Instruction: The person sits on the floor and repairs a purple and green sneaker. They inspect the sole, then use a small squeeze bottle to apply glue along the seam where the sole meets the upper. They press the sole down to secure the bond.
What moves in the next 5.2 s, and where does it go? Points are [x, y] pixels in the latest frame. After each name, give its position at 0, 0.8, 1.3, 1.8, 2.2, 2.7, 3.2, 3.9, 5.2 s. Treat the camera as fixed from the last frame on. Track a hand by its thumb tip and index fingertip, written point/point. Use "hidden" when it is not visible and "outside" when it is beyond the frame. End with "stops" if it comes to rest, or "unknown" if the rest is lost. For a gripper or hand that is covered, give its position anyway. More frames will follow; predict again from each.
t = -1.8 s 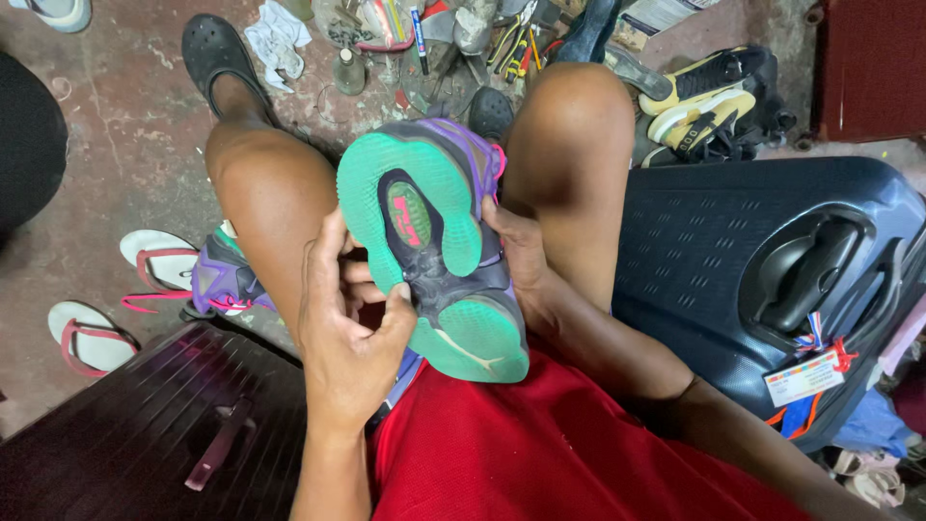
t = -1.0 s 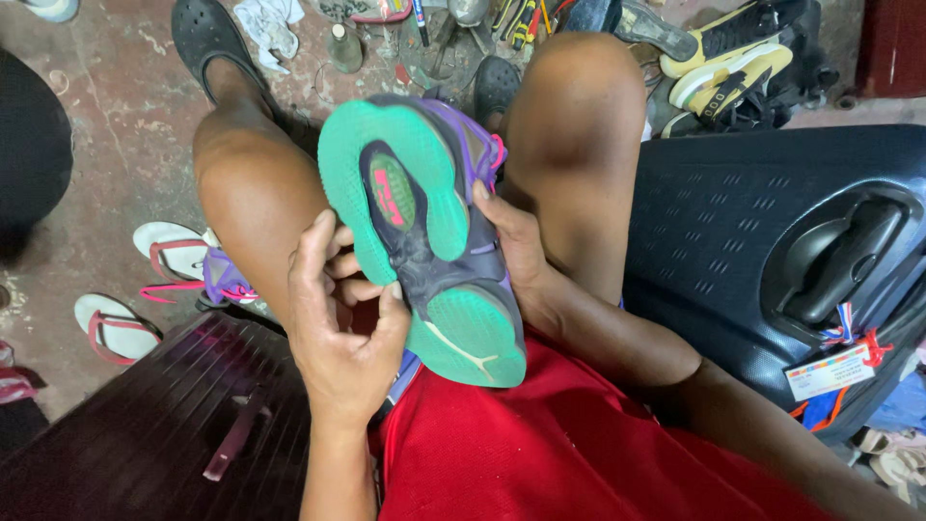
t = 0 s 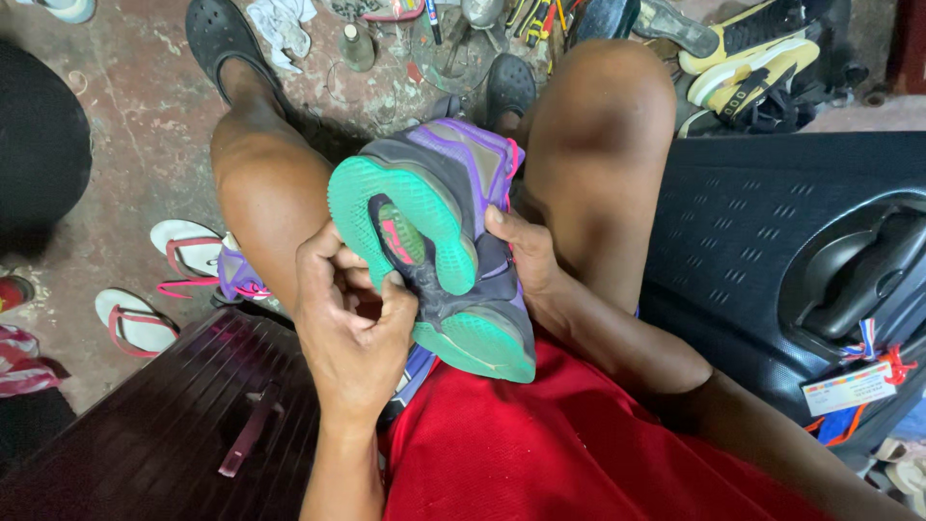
purple and green sneaker: [434, 249] [434, 247] [438, 247] [437, 251] [442, 248] [437, 251] [443, 257] [443, 259] [451, 287]
left hand: [395, 279]/[353, 218] [377, 253]/[330, 207] [377, 259]/[340, 220] [378, 252]/[334, 222] [390, 262]/[350, 219] [380, 247]/[342, 214] [408, 290]/[350, 199] [394, 254]/[354, 221] [409, 232]/[355, 218]
right hand: [493, 211]/[434, 194] [487, 212]/[432, 196] [495, 218]/[430, 196] [498, 232]/[442, 204] [500, 216]/[436, 195] [485, 209]/[425, 204] [493, 194]/[427, 199] [496, 223]/[439, 219] [494, 244]/[433, 234]

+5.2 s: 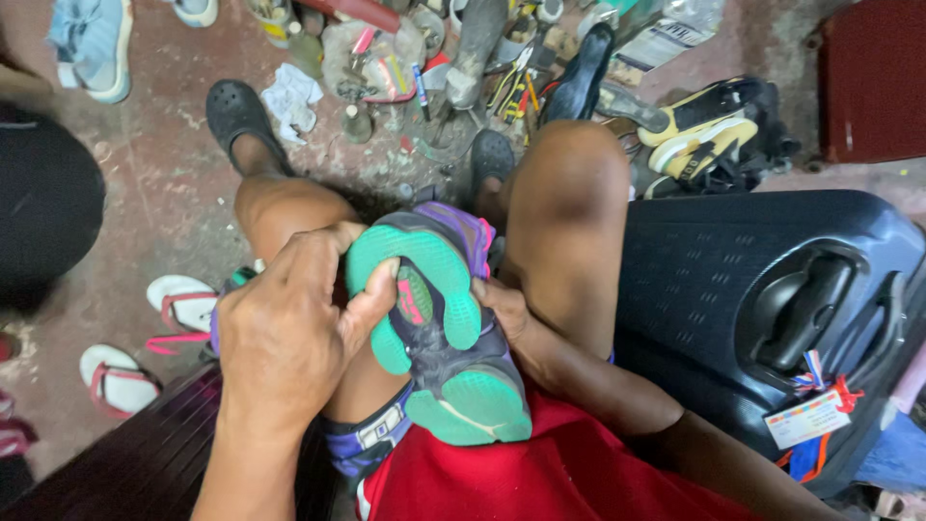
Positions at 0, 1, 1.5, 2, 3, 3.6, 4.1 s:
purple and green sneaker: [437, 321] [463, 343] [478, 339] [474, 336] [465, 324] [461, 326] [459, 330]
left hand: [398, 270]/[352, 257] [416, 216]/[404, 220] [439, 217]/[423, 215] [425, 228]/[412, 224] [394, 227]/[392, 232] [387, 229]/[389, 226] [388, 233]/[390, 228]
right hand: [477, 283]/[423, 276] [464, 241]/[456, 207] [486, 252]/[460, 210] [485, 285]/[475, 207] [494, 350]/[498, 231] [462, 264]/[455, 216] [465, 266]/[447, 220]

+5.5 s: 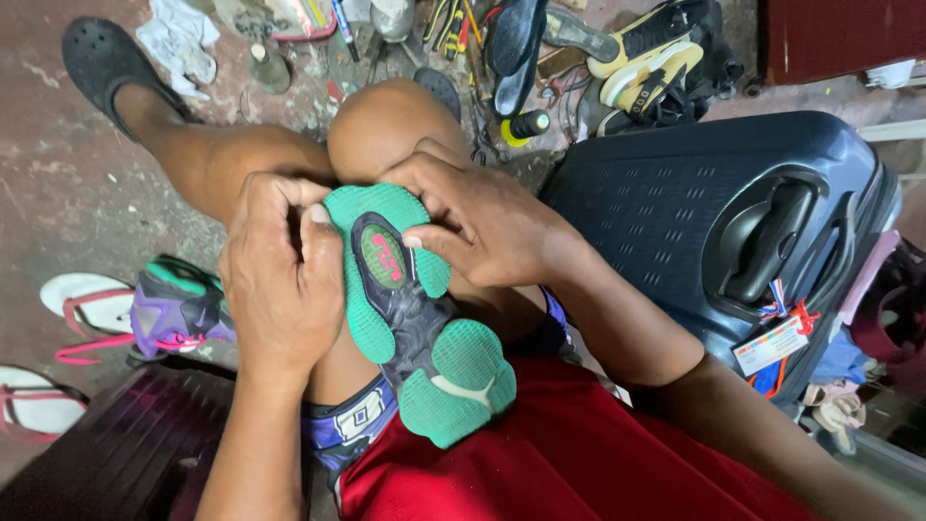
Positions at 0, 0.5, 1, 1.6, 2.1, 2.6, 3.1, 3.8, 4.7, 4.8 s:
purple and green sneaker: [414, 314] [412, 324] [420, 321] [423, 328] [438, 339] [439, 326] [435, 334] [442, 344] [431, 313] [434, 313]
left hand: [316, 213]/[312, 207] [314, 218]/[309, 207] [332, 218]/[321, 204] [335, 219]/[322, 209] [340, 230]/[340, 219] [391, 285]/[333, 190] [379, 255]/[326, 199] [428, 372]/[335, 258] [340, 305]/[314, 292] [357, 315]/[339, 302]
right hand: [410, 241]/[381, 181] [368, 223]/[380, 192] [425, 246]/[393, 190] [423, 263]/[407, 176] [397, 233]/[389, 203] [414, 235]/[418, 199] [407, 259]/[411, 216] [410, 264]/[407, 228] [486, 188]/[446, 178] [490, 187]/[442, 173]

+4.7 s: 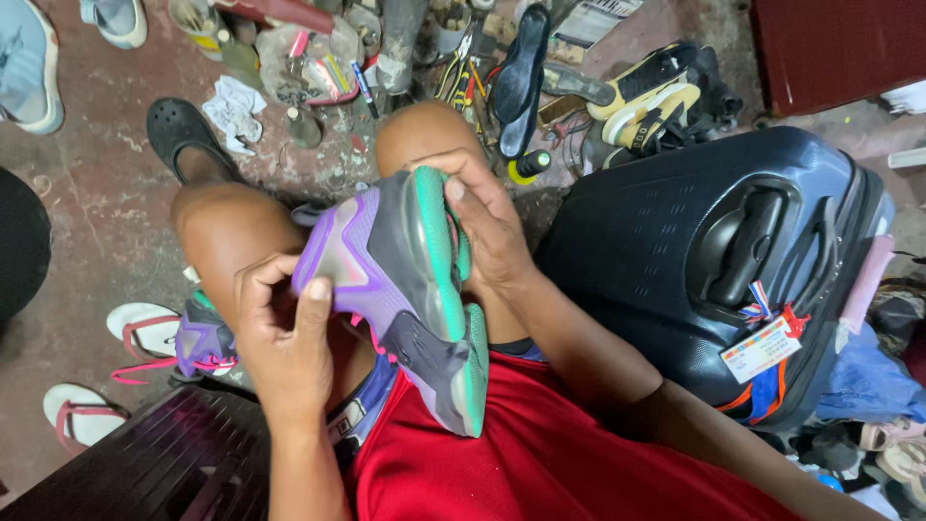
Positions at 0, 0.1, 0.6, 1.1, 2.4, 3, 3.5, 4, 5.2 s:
purple and green sneaker: [402, 289] [404, 288] [376, 294] [345, 250] [229, 130] [247, 165] [225, 322] [234, 315] [237, 305]
small translucent glue squeeze bottle: hidden hidden hidden hidden [384, 196] [376, 193] [398, 88] [416, 244] [383, 249]
left hand: [323, 275]/[304, 266] [333, 280]/[322, 273] [286, 305]/[292, 320] [247, 252]/[273, 232] [170, 164]/[147, 111] [184, 187]/[175, 141] [125, 265]/[169, 235] [174, 211]/[177, 247] [189, 174]/[201, 203]
right hand: [451, 180]/[420, 173] [455, 179]/[418, 170] [464, 225]/[397, 197] [433, 217]/[371, 211] [373, 207]/[381, 164] [362, 190]/[373, 181] [401, 103]/[398, 63] [428, 262]/[414, 224] [387, 264]/[373, 221]

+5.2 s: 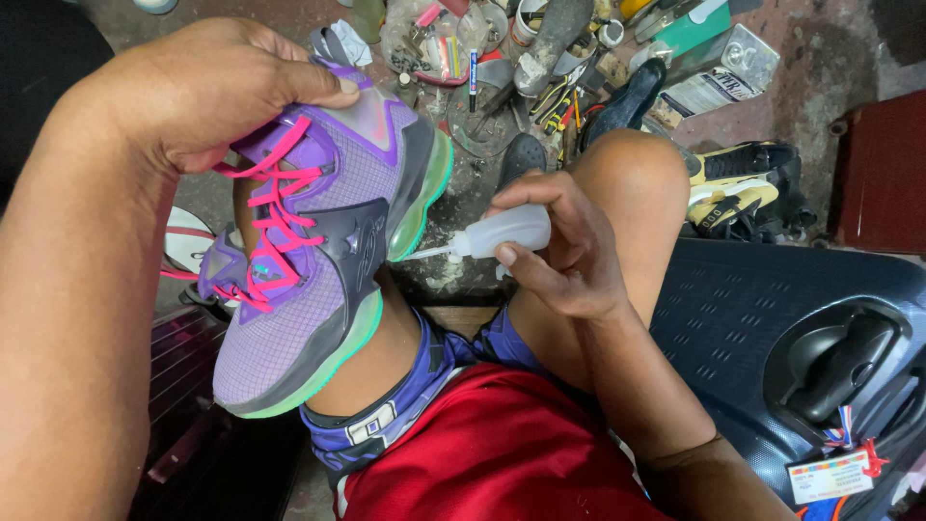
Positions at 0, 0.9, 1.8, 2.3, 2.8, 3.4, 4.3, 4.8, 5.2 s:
purple and green sneaker: [330, 239] [331, 238] [331, 238] [332, 237] [338, 239] [333, 217] [344, 226] [345, 217] [338, 215]
small translucent glue squeeze bottle: [502, 233] [498, 230] [496, 228] [509, 219] [498, 230] [517, 211] [445, 221] [441, 215] [452, 211]
left hand: [348, 87]/[338, 123] [341, 87]/[331, 126] [337, 87]/[322, 125] [334, 87]/[326, 122] [338, 86]/[332, 119] [311, 68]/[321, 89] [318, 104]/[332, 113] [324, 108]/[342, 108] [301, 109]/[327, 121]
right hand: [498, 250]/[506, 202] [492, 247]/[500, 200] [492, 246]/[500, 199] [500, 237]/[512, 187] [490, 249]/[498, 201] [504, 229]/[515, 182] [400, 234]/[434, 163] [396, 226]/[431, 161] [415, 230]/[437, 158]

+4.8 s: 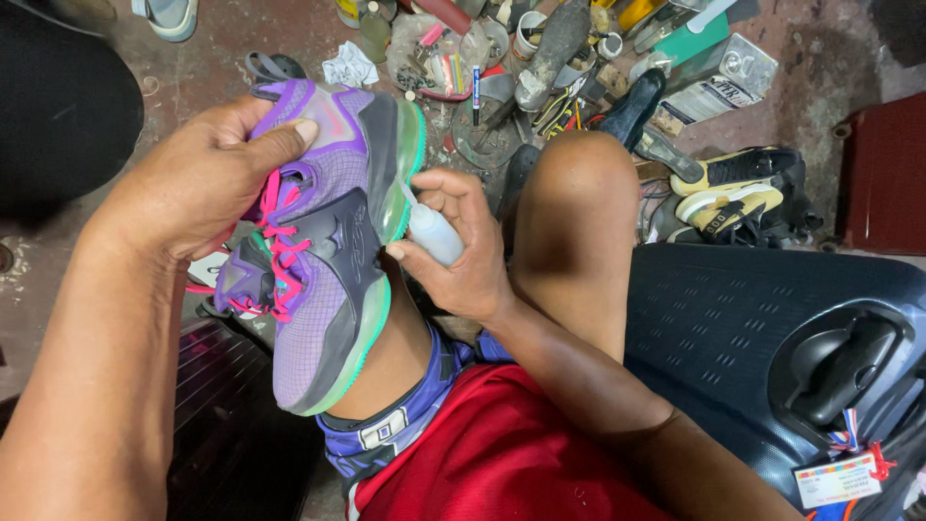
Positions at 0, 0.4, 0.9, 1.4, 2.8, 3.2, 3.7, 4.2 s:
purple and green sneaker: [339, 239] [330, 238] [321, 244] [311, 254] [300, 270] [300, 271] [359, 292] [388, 303]
small translucent glue squeeze bottle: [433, 232] [443, 227] [430, 233] [525, 258] [486, 254] [488, 252] [530, 244] [488, 257]
left hand: [312, 135]/[331, 133] [289, 139]/[316, 147] [289, 166]/[311, 145] [285, 170]/[319, 194] [322, 162]/[325, 195] [311, 163]/[317, 196] [302, 211]/[330, 211] [312, 287]/[332, 241]
right hand: [389, 245]/[421, 180] [407, 248]/[426, 176] [391, 255]/[424, 190] [518, 271]/[522, 227] [470, 277]/[479, 239] [472, 277]/[482, 239] [533, 256]/[518, 217] [473, 283]/[468, 247]

